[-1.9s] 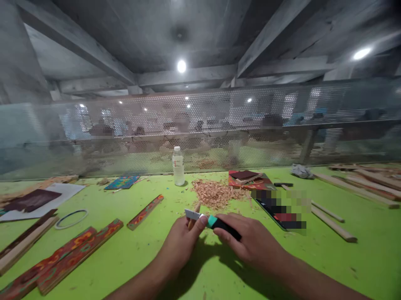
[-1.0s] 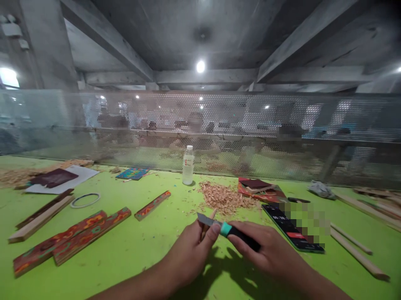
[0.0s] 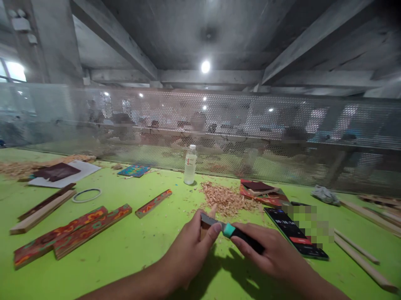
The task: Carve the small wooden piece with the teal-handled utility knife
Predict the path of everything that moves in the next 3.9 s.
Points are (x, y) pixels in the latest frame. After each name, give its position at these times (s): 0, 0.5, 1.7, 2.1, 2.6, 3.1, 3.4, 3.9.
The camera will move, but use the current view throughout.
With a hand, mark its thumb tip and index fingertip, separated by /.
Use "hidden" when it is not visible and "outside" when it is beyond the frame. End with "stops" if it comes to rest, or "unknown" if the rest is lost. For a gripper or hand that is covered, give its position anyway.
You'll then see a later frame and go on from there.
teal and black utility knife: (231, 231) (229, 229) (237, 232) (238, 221) (241, 231) (240, 231) (248, 216) (246, 229)
small pointed wooden piece: (205, 228) (204, 228) (206, 233) (205, 228) (207, 234) (208, 234) (209, 231) (209, 236)
left hand: (221, 222)/(216, 228) (220, 220)/(214, 227) (230, 230)/(221, 239) (226, 221)/(208, 241) (229, 228)/(213, 246) (231, 230)/(208, 248) (227, 225)/(207, 247) (232, 233)/(209, 250)
right hand: (236, 239)/(228, 233) (235, 239)/(228, 228) (241, 244)/(232, 227) (243, 233)/(236, 217) (245, 241)/(235, 224) (245, 243)/(235, 224) (251, 231)/(245, 215) (249, 241)/(239, 224)

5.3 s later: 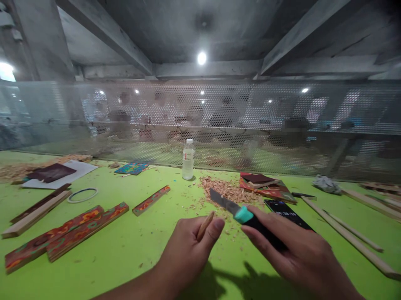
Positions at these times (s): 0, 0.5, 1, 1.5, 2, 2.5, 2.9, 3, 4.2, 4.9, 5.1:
teal and black utility knife: (245, 216) (247, 221) (241, 232) (246, 226) (240, 230) (242, 232) (243, 222) (247, 219) (240, 230) (241, 230) (243, 222)
small pointed wooden piece: (204, 228) (207, 230) (205, 236) (207, 230) (206, 233) (206, 235) (206, 230) (205, 228) (203, 231) (205, 233) (206, 230)
left hand: (223, 219)/(202, 244) (230, 232)/(219, 238) (234, 236)/(217, 251) (229, 226)/(212, 244) (231, 227)/(211, 246) (233, 230)/(211, 247) (226, 223)/(205, 245) (227, 224)/(205, 244) (229, 225)/(208, 247) (230, 228)/(209, 248) (224, 222)/(206, 246)
right hand: (250, 232)/(243, 210) (250, 232)/(241, 216) (247, 245)/(236, 223) (251, 238)/(241, 218) (246, 244)/(236, 219) (250, 241)/(237, 222) (250, 238)/(240, 216) (251, 236)/(242, 215) (246, 242)/(236, 217) (246, 246)/(235, 222) (249, 239)/(240, 215)

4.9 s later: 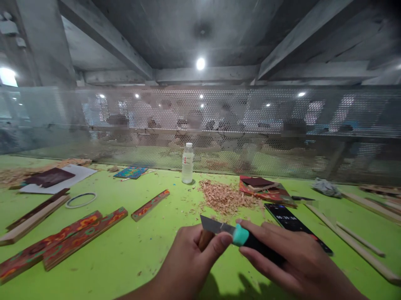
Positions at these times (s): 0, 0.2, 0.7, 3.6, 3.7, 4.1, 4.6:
teal and black utility knife: (241, 236) (243, 227) (232, 221) (246, 228) (253, 245) (282, 263) (289, 265)
small pointed wooden piece: (205, 239) (206, 235) hidden (207, 251) (207, 251) (215, 241) (208, 241)
right hand: (247, 253)/(235, 227) (249, 245)/(240, 220) (235, 228)/(235, 232) (247, 232)/(239, 232) (258, 247)/(245, 244) (290, 269)/(262, 266) (300, 266)/(269, 263)

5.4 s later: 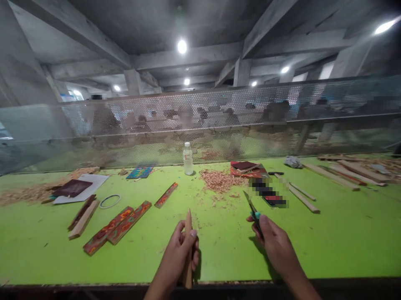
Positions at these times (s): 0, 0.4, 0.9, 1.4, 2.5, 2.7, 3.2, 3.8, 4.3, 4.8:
teal and black utility knife: (257, 216) (231, 237) (233, 237) (238, 236) (241, 249) (238, 257) (238, 255) (242, 243) (241, 246) (238, 256)
small pointed wooden piece: (188, 248) (191, 252) (193, 256) (197, 247) (208, 257) (213, 260) (214, 263) (218, 257) (215, 257) (215, 263)
left hand: (197, 226)/(194, 230) (203, 235)/(200, 228) (208, 242)/(205, 235) (209, 239)/(211, 238) (231, 252)/(216, 263) (240, 267)/(218, 264) (237, 258)/(222, 268) (230, 245)/(222, 268) (233, 251)/(224, 263) (234, 257)/(226, 263)
right hand: (258, 217)/(246, 222) (228, 238)/(234, 246) (230, 239)/(235, 243) (237, 240)/(241, 242) (238, 257)/(235, 244) (236, 267)/(233, 252) (235, 265)/(233, 248) (239, 252)/(237, 237) (237, 255)/(235, 240) (236, 267)/(232, 249)

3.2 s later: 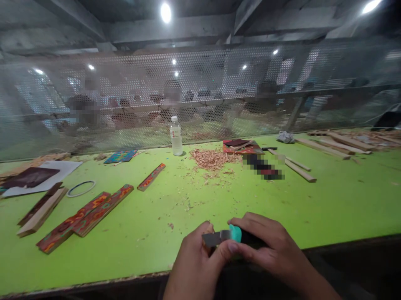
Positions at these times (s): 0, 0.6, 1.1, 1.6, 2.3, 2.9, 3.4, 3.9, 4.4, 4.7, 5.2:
teal and black utility knife: (235, 234) (239, 219) (238, 223) (236, 235) (235, 229) (238, 221) (236, 239) (237, 234) (238, 237) (237, 235) (242, 221)
small pointed wooden piece: (207, 247) (212, 239) (208, 240) (208, 247) (208, 242) (207, 241) (209, 250) (211, 250) (209, 250) (210, 249) (210, 243)
left hand: (236, 238)/(217, 251) (226, 223)/(216, 251) (230, 230)/(219, 244) (232, 237)/(221, 244) (227, 229)/(227, 241) (229, 232)/(215, 244) (243, 249)/(217, 253) (235, 236)/(221, 258) (238, 241)/(218, 252) (235, 236)/(219, 254) (228, 226)/(214, 256)
right hand: (233, 246)/(229, 226) (237, 230)/(233, 214) (235, 234)/(231, 218) (234, 249)/(227, 227) (233, 241)/(227, 219) (235, 231)/(232, 216) (235, 256)/(226, 229) (236, 251)/(230, 224) (235, 252)/(229, 226) (234, 250)/(228, 225) (237, 233)/(234, 213)

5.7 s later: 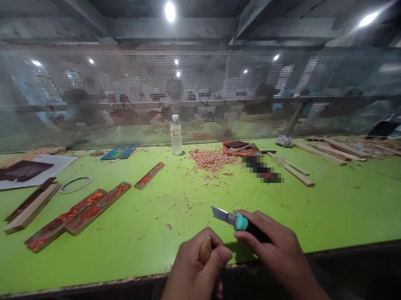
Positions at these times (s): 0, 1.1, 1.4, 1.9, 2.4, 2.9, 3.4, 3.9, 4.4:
teal and black utility knife: (241, 223) (236, 235) (243, 225) (238, 233) (238, 240) (243, 224) (234, 238) (235, 235) (236, 234)
small pointed wooden piece: (206, 251) (207, 247) (205, 242) (207, 248) (210, 254) (208, 242) (208, 250) stops
left hand: (232, 244)/(222, 261) (227, 236)/(224, 255) (224, 230)/(216, 254) (228, 240)/(222, 245) (229, 244)/(221, 241) (222, 232)/(218, 252) (229, 241)/(221, 247) (225, 232)/(224, 250) (228, 237)/(220, 248)
right hand: (236, 232)/(234, 215) (233, 247)/(229, 223) (236, 236)/(235, 215) (233, 245)/(230, 225) (234, 256)/(229, 228) (239, 236)/(237, 216) (232, 255)/(227, 230) (231, 249)/(229, 224) (234, 245)/(229, 224)

